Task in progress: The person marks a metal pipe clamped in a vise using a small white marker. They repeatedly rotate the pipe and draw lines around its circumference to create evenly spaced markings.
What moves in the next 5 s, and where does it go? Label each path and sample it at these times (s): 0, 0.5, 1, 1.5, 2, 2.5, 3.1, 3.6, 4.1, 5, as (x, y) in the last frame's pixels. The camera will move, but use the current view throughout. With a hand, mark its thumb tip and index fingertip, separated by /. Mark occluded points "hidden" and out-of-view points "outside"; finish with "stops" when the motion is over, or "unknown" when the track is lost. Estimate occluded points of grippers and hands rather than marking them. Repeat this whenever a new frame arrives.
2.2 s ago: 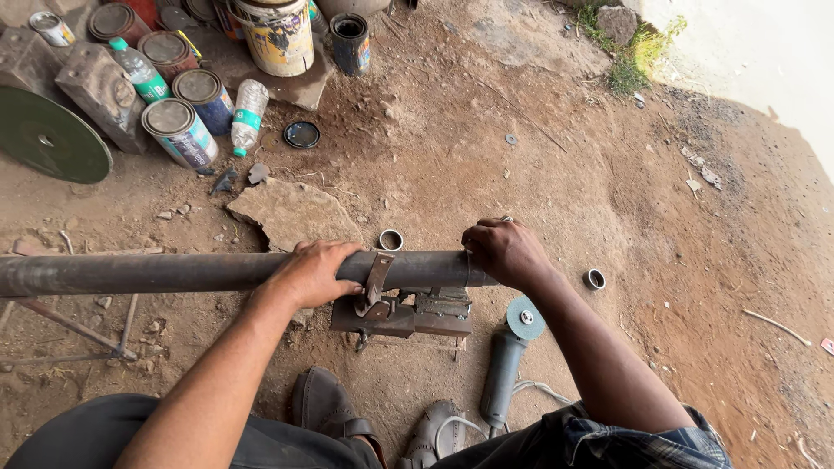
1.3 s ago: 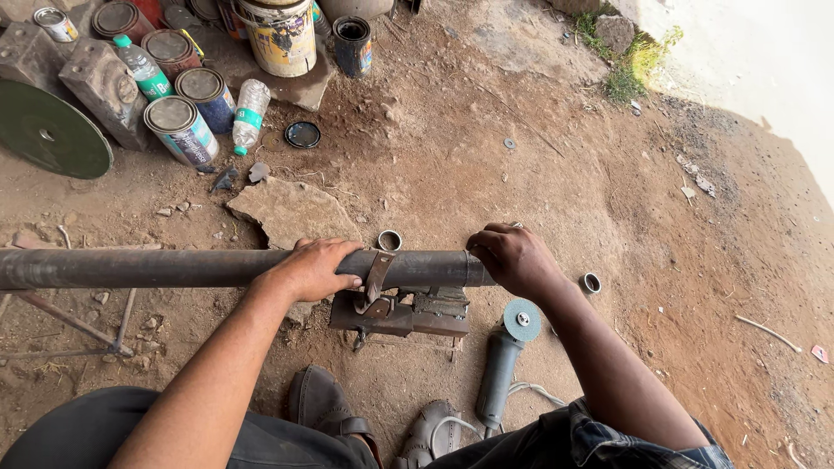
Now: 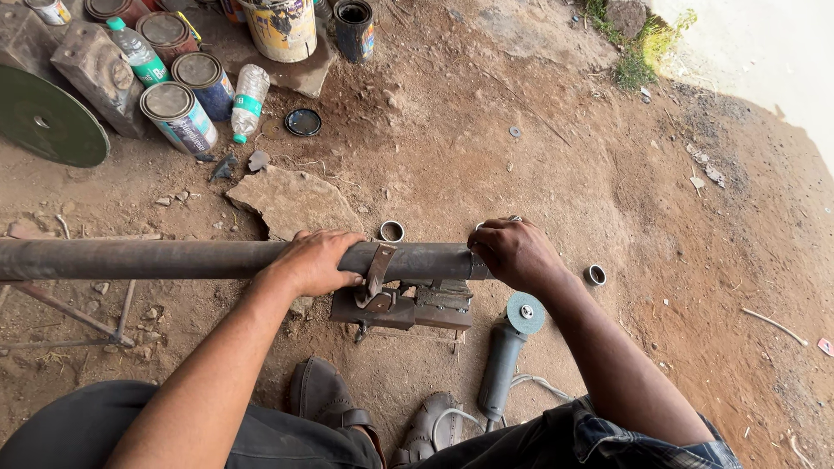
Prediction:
long dark metal pipe: (253, 259) (254, 264) (253, 266) (254, 264) (266, 264) (266, 264) (276, 262) (270, 263) (274, 265) (276, 265)
small white marker: (472, 248) (473, 251) (472, 253) (476, 241) (460, 245) (398, 235) (343, 226) stops
left hand: (360, 287)/(359, 240) (364, 289)/(361, 241) (364, 294)/(364, 243) (362, 297)/(367, 239) (423, 268)/(417, 237) (400, 243)/(385, 244) (342, 233)/(333, 236) (342, 230)/(333, 239) (344, 232)/(336, 233) (345, 230)/(339, 234)
right hand: (473, 248)/(472, 243) (475, 250)/(472, 245) (474, 248)/(473, 246) (478, 233)/(475, 232) (462, 244)/(459, 242) (481, 235)/(470, 226) (479, 288)/(471, 241) (477, 287)/(470, 247) (477, 293)/(470, 253) (471, 291)/(466, 253)

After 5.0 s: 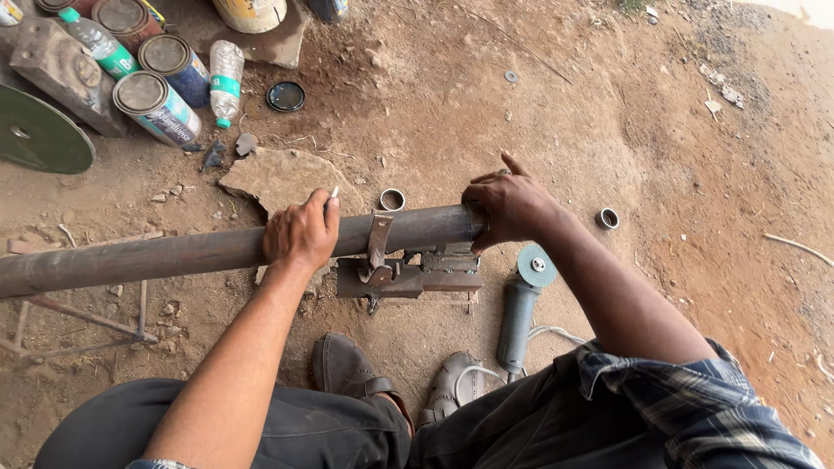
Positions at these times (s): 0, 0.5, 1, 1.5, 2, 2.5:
right hand: (473, 250)/(465, 210) (468, 247)/(464, 217) (465, 249)/(455, 198) (464, 248)/(452, 194) (464, 246)/(444, 187) (465, 242)/(441, 186)

